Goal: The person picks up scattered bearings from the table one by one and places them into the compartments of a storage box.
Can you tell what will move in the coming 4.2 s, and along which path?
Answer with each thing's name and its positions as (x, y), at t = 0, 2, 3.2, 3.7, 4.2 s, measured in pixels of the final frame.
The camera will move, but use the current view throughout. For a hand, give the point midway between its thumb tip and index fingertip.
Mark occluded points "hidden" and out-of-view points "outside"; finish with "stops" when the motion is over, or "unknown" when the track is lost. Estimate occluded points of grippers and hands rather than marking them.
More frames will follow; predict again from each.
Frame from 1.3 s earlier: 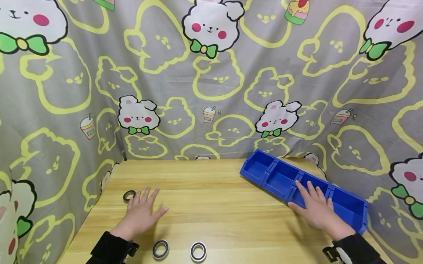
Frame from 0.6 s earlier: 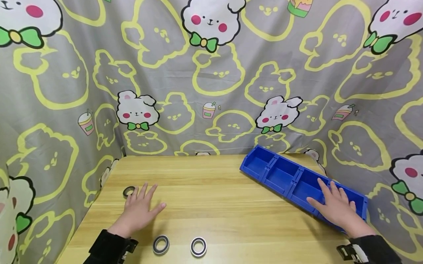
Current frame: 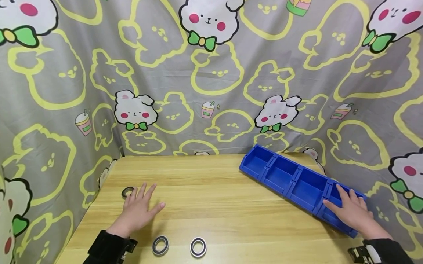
blue four-compartment storage box: (295, 182) hidden hidden (270, 186) (254, 186)

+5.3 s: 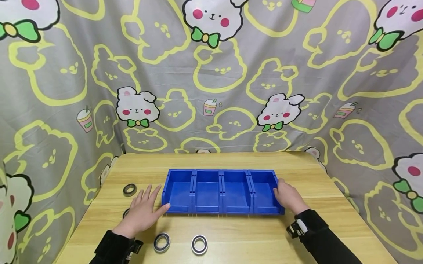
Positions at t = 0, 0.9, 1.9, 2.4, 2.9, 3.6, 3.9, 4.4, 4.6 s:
black and silver ring bearing: (130, 189) (130, 189) (130, 189) (130, 189) (133, 188) (133, 188) (134, 187) (156, 177) (166, 178)
left hand: (168, 196) (169, 196) (157, 190) (139, 185) (139, 187) (140, 190) (141, 189) (164, 178) (175, 180)

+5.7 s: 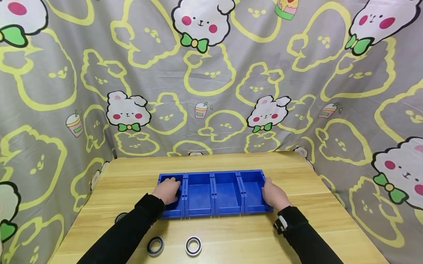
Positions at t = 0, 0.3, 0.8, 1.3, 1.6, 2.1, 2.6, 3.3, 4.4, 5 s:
black and silver ring bearing: (121, 219) (121, 219) (121, 219) (121, 219) (121, 219) (121, 219) (121, 219) (126, 215) (145, 193) (190, 183)
left hand: (182, 192) (182, 191) (182, 192) (182, 190) (180, 189) (156, 190) (135, 210) (133, 217) (152, 196) (197, 187)

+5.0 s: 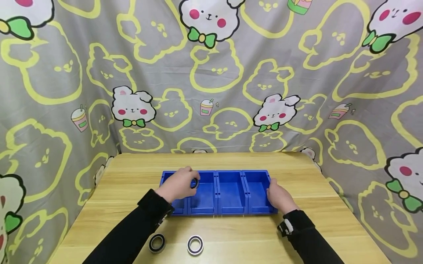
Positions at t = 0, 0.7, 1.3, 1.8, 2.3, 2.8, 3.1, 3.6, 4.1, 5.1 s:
black and silver ring bearing: (194, 183) hidden hidden hidden (203, 190) stops
left hand: (201, 186) (212, 193) (212, 194) (213, 191) (210, 187) (171, 169) (169, 173) stops
right hand: (275, 185) (276, 185) (275, 186) (275, 186) (275, 186) (276, 185) (275, 185) (276, 185) (275, 186) (211, 229)

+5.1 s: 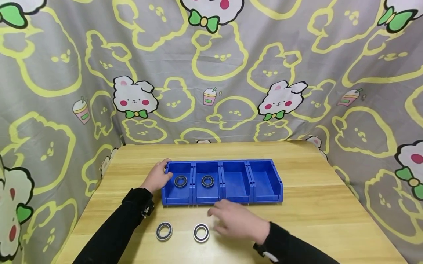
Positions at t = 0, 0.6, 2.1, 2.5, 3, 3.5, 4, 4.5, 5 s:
black and silver ring bearing: (201, 233) (199, 233) (230, 175) (229, 177) hidden hidden hidden (231, 181) (231, 181)
right hand: (216, 220) (201, 245) (230, 179) (231, 177) (232, 179) (232, 180) (231, 174) (189, 205) (172, 226)

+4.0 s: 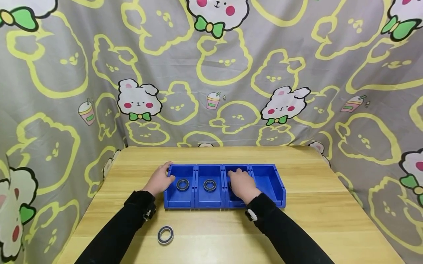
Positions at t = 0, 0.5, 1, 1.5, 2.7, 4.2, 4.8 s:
black and silver ring bearing: (165, 235) (165, 235) (165, 235) (163, 235) (162, 232) (196, 200) (235, 177)
right hand: (234, 178) (191, 209) (174, 229) (162, 239) (164, 243) (198, 208) (235, 181)

